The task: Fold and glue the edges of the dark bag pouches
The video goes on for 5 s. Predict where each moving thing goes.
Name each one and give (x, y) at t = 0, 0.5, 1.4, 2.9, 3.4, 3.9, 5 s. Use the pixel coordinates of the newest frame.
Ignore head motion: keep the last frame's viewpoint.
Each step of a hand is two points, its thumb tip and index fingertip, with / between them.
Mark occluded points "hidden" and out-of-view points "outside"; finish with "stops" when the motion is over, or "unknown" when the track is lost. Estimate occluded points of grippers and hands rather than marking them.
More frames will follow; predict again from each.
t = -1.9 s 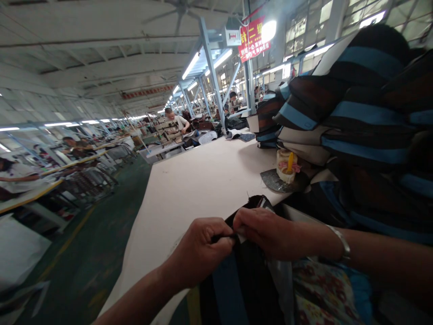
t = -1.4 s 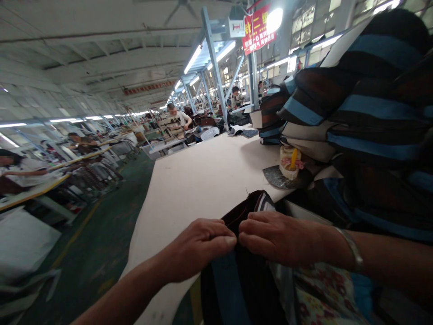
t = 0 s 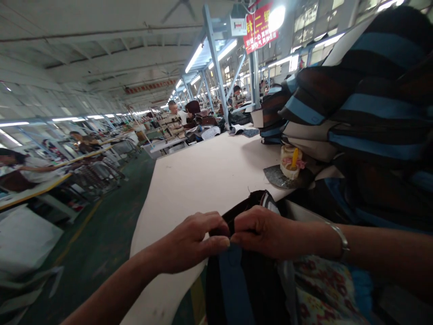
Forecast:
dark pouch with blue and brown stripes: (249, 271) (247, 260) (246, 248) (241, 268) (246, 267) (248, 265) (257, 264)
left hand: (232, 238)/(228, 244) (239, 229)/(242, 240) (191, 215)/(192, 222) (262, 248)/(251, 248) (260, 247)/(254, 250) (250, 231)/(250, 237) (257, 228)/(256, 234)
right hand: (232, 242)/(253, 244) (260, 228)/(249, 225) (288, 229)/(290, 219) (272, 259)/(258, 229) (267, 251)/(263, 232) (265, 232)/(258, 228) (272, 233)/(264, 231)

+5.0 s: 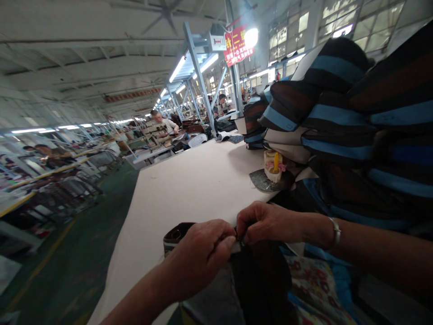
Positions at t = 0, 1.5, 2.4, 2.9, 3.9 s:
dark pouch with blue and brown stripes: (233, 280) (234, 293) (286, 310) outside (239, 306)
left hand: (233, 241)/(233, 247) (240, 229)/(238, 258) (227, 238)/(226, 257) (194, 281)/(208, 280) (224, 265)/(213, 277)
right hand: (248, 245)/(241, 243) (256, 252)/(252, 256) (284, 244)/(267, 233) (228, 289)/(229, 272) (238, 258)/(239, 253)

